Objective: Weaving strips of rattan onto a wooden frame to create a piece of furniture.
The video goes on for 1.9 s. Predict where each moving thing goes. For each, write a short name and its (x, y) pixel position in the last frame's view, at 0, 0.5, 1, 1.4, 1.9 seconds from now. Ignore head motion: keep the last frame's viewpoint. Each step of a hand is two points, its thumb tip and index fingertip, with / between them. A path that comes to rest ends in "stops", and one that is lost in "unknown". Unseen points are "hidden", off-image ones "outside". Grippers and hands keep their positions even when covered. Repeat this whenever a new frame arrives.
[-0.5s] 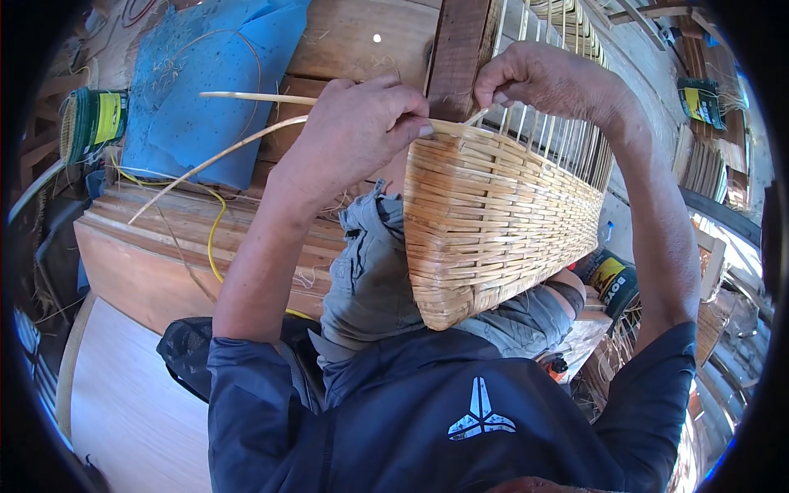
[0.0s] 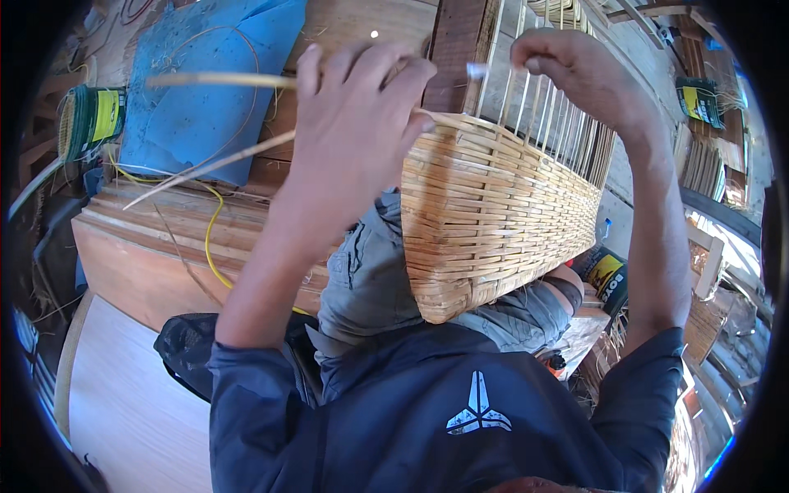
pair of long rattan strips: (284, 108) (334, 81) (314, 87) (313, 89) (311, 108)
thin white-tipped rattan strip: (486, 70) (477, 99) (468, 107) (478, 106) (482, 113)
left hand: (427, 115)/(418, 94) (436, 109)/(432, 118) (422, 104)/(428, 100) (407, 96)/(419, 103) (406, 109)/(419, 110)
right hand: (529, 57)/(518, 57) (484, 119)/(480, 110) (476, 123)/(474, 113) stops

